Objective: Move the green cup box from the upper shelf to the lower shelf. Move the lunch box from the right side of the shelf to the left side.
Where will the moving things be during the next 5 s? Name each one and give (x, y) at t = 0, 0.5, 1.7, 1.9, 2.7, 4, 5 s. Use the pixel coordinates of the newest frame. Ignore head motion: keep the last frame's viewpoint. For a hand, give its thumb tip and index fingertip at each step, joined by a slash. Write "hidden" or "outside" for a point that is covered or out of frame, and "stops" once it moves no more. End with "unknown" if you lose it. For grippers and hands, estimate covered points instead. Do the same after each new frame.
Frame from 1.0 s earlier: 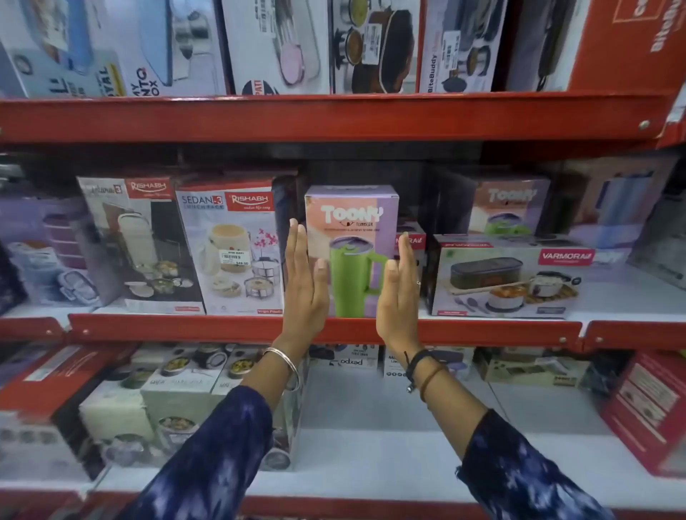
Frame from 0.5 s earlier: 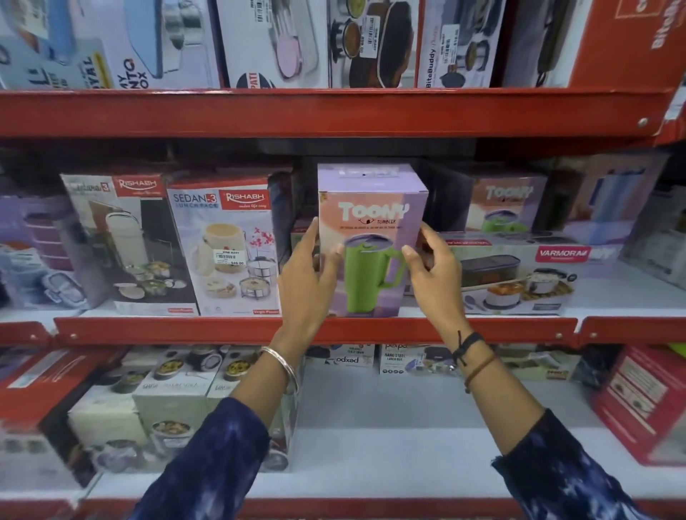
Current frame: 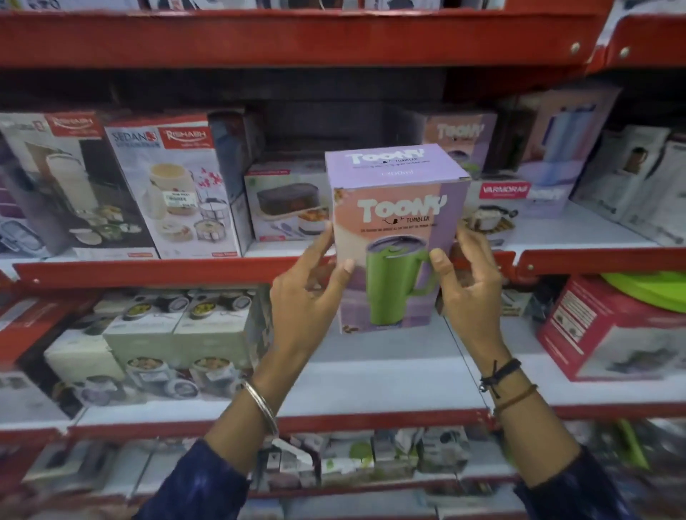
purple Toony green tumbler box: (394, 240) (418, 341) (401, 351) stops
Varmora lunch box carton: (488, 214) (488, 214) (488, 214) (456, 209) (388, 230) (311, 213) (309, 218)
left hand: (347, 258)/(327, 221) (388, 365)/(382, 335) (397, 230)/(376, 205) (396, 229)/(384, 216) (314, 257)/(295, 238) (260, 239)/(246, 209) (372, 349)/(357, 323)
right hand: (437, 247)/(447, 220) (453, 356)/(458, 333) (528, 213)/(530, 202) (513, 214)/(504, 222) (463, 247)/(477, 226) (360, 228)/(386, 196) (447, 343)/(448, 325)

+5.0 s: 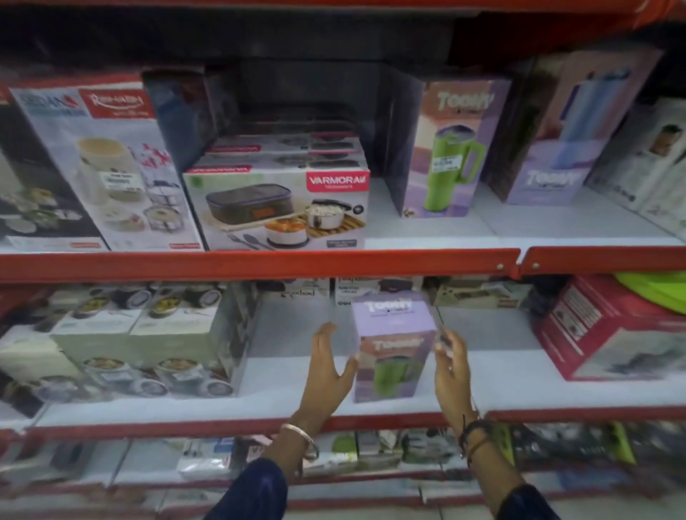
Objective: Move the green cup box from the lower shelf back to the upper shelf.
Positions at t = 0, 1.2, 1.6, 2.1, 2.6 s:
purple Toony green tumbler box: (390, 348) (408, 295) (441, 240) (478, 156) (469, 170)
left hand: (354, 354)/(339, 325) (356, 298)/(361, 292) (390, 260)/(374, 229) (421, 208)/(415, 151) (424, 209)/(436, 152)
right hand: (437, 347)/(440, 327) (467, 305)/(471, 270) (500, 267)/(518, 224) (519, 192)/(545, 155) (496, 196)/(523, 159)

